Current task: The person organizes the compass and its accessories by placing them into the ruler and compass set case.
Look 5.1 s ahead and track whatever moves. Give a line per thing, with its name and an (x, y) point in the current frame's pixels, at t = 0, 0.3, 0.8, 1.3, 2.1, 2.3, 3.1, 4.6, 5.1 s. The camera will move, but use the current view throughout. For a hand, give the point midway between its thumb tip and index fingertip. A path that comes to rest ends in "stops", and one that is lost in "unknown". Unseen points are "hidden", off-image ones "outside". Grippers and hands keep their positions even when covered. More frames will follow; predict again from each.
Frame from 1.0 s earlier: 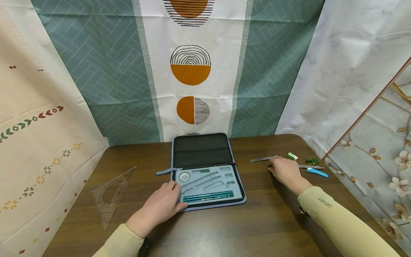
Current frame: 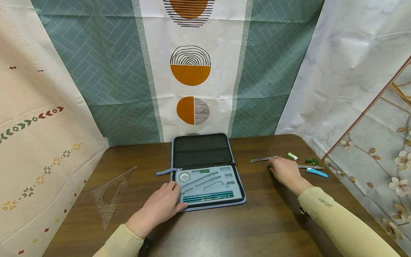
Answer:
small green lead case: hidden hidden (263, 164) (250, 162) (231, 162) (226, 163) (216, 164) (203, 169) hidden
right hand: (268, 169) (268, 169) (263, 166) (249, 165) (230, 163) (225, 163) (215, 165) (202, 169) (197, 172)

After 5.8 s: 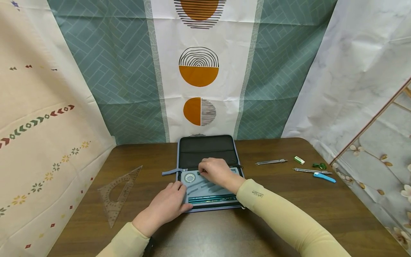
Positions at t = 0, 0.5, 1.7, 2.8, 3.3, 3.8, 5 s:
right hand: (198, 174) (199, 174) (207, 168) (241, 162) (260, 161) (270, 162) (273, 166)

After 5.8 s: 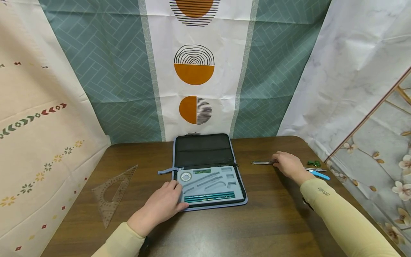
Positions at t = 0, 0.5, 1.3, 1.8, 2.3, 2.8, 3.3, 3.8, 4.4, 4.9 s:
silver metal compass: (266, 163) (265, 163) (261, 163) (249, 164) (235, 167) (223, 169) (212, 173) (203, 176) (199, 180) (198, 181)
right hand: (273, 165) (272, 166) (268, 164) (256, 165) (243, 167) (230, 169) (220, 171) (212, 174) (205, 178) (203, 179)

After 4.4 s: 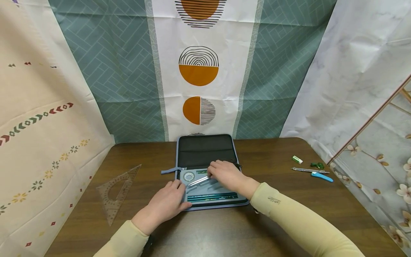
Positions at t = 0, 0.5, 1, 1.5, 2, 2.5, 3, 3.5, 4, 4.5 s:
right hand: (208, 178) (206, 179) (205, 179) (206, 179) (206, 179) (208, 178) (217, 171) (237, 167) (261, 167) (281, 167)

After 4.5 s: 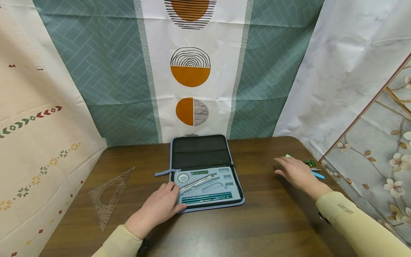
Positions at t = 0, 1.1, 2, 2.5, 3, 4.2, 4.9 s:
silver metal divider compass: (315, 169) (315, 169) (290, 167) (290, 167) (290, 166) (287, 169) (284, 161)
right hand: (274, 166) (292, 169) (297, 170) (297, 168) (297, 169) (292, 171) (288, 166)

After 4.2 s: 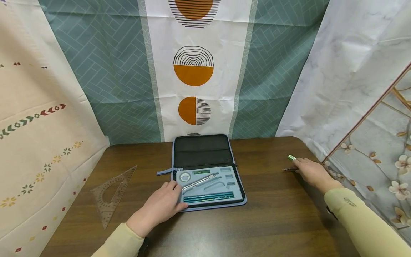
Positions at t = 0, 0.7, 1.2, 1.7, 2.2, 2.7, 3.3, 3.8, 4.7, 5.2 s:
silver metal divider compass: (292, 170) (287, 163) (274, 160) (263, 160) (254, 163) (244, 165) (231, 168) (216, 174) (197, 187) (194, 189)
right hand: (294, 172) (291, 167) (281, 165) (267, 165) (258, 166) (250, 169) (236, 171) (220, 176) (201, 187) (197, 189)

